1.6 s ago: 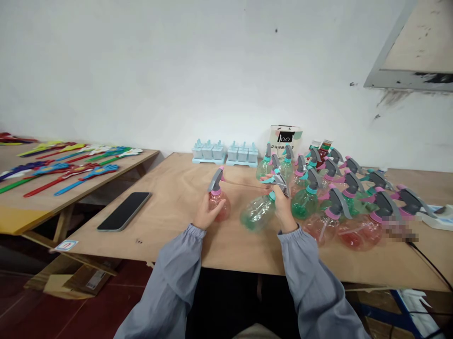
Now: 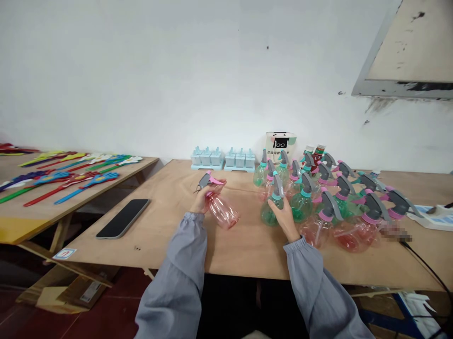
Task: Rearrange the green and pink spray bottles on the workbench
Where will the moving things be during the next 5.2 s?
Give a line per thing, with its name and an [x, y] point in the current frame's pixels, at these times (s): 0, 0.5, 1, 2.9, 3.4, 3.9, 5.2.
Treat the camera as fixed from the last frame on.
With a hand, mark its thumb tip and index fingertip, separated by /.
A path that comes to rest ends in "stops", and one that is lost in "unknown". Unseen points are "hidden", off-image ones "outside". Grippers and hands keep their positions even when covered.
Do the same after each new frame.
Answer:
pink spray bottle: [220, 206] [222, 213] [222, 213] hidden hidden [188, 165] [188, 165]
green spray bottle: [273, 204] [271, 205] [271, 205] [267, 206] [263, 206] [249, 205] [223, 216]
pink spray bottle: [269, 178] [269, 178] [269, 178] [269, 178] [269, 178] [269, 178] [263, 199]
left hand: [219, 186]/[224, 182] [220, 196]/[224, 191] [218, 196]/[220, 193] unknown
right hand: [268, 198]/[273, 196] [267, 199]/[271, 197] [267, 199]/[271, 196] [263, 202]/[272, 197] [255, 209]/[267, 201] [242, 214]/[252, 199] [257, 203]/[268, 190]

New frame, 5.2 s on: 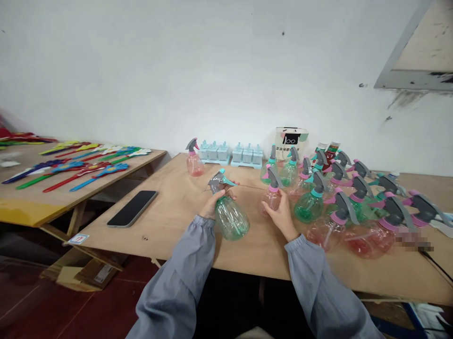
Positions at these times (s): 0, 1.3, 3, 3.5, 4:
green spray bottle: [229, 213] [231, 218] [176, 173] [179, 171] [181, 170]
left hand: [227, 191]/[232, 184] [230, 193]/[233, 191] [183, 177]/[171, 175] unknown

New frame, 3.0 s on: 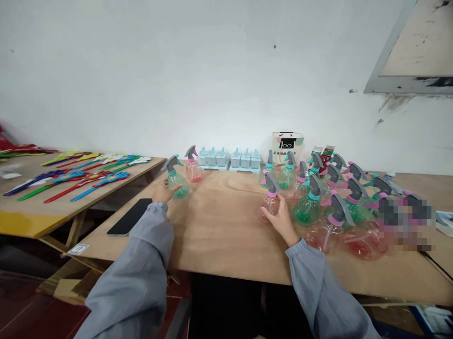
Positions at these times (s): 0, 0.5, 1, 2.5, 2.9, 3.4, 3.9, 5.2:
pink spray bottle: [271, 202] [271, 202] [267, 200] [239, 214] [241, 214] [242, 223] [242, 223] [156, 207]
green spray bottle: [268, 167] [268, 167] [268, 167] [267, 187] [271, 204] stops
right hand: [263, 207]/[275, 194] [263, 207]/[274, 194] [256, 210]/[270, 192] [258, 197]/[275, 188] [266, 215]/[280, 201] stops

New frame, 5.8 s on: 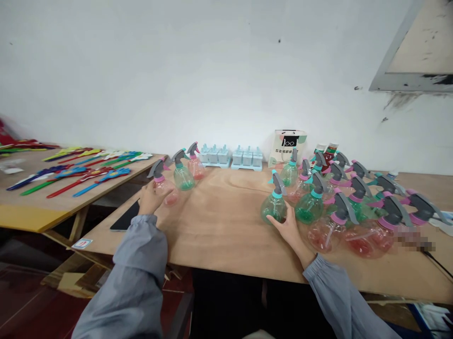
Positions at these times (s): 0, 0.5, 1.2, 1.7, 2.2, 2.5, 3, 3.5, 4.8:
green spray bottle: [274, 203] [274, 203] [267, 206] [252, 211] [252, 218] [252, 221] [254, 222] [256, 218] [143, 212]
pink spray bottle: [329, 228] [329, 228] [329, 228] [326, 231] [273, 199] stops
left hand: [172, 189]/[161, 183] [174, 182]/[152, 177] [276, 195]/[270, 183] [247, 189]/[252, 182] [251, 194]/[255, 188] [250, 195]/[253, 191] [251, 198]/[256, 192] [250, 195]/[254, 189] [147, 189]/[142, 187]
right hand: [268, 214]/[282, 200] [267, 215]/[282, 201] [279, 228]/[291, 216] [316, 236]/[334, 225] [270, 206]/[278, 192] stops

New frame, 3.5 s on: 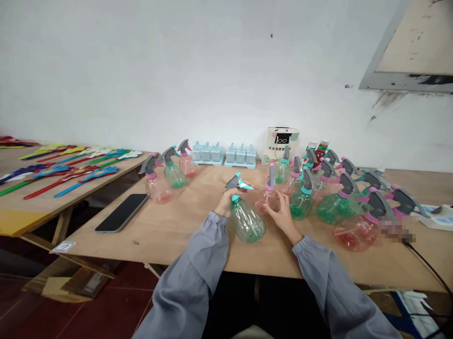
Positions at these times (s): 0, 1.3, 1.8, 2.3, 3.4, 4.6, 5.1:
green spray bottle: [246, 216] [129, 213] [137, 204] stops
pink spray bottle: [268, 198] [267, 198] [267, 197] [265, 198] [240, 210] [243, 222] [245, 215]
green spray bottle: [302, 199] [302, 199] [302, 199] [302, 199] [280, 200] [275, 201] [274, 201]
left hand: [241, 193]/[245, 186] [133, 188]/[127, 186] [141, 185]/[136, 183] [196, 197]/[171, 172] [239, 184]/[243, 182] [250, 190]/[249, 197] [247, 185]/[250, 189]
right hand: [265, 204]/[273, 190] [264, 204]/[273, 189] [264, 204]/[273, 190] [261, 205]/[269, 191] [277, 200]/[287, 187] [273, 201]/[282, 188] [273, 201]/[282, 189]

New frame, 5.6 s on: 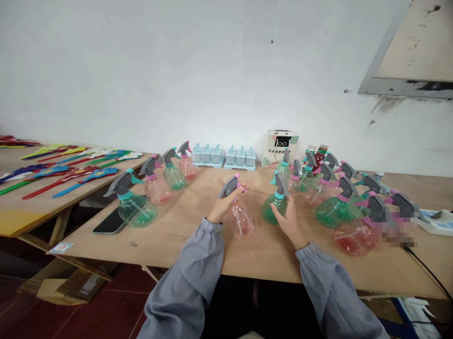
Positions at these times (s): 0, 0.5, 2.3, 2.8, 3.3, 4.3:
pink spray bottle: [240, 212] [198, 199] hidden [204, 163] stops
green spray bottle: [275, 203] [275, 204] [271, 206] [259, 211] [240, 209] [237, 225]
pink spray bottle: [294, 181] [294, 181] [294, 181] [294, 181] [294, 181] [280, 201]
left hand: [243, 185]/[243, 185] [209, 179]/[205, 179] unknown
right hand: [272, 204]/[282, 191] [273, 204]/[282, 191] [269, 207]/[278, 194] [254, 211]/[262, 196] unknown

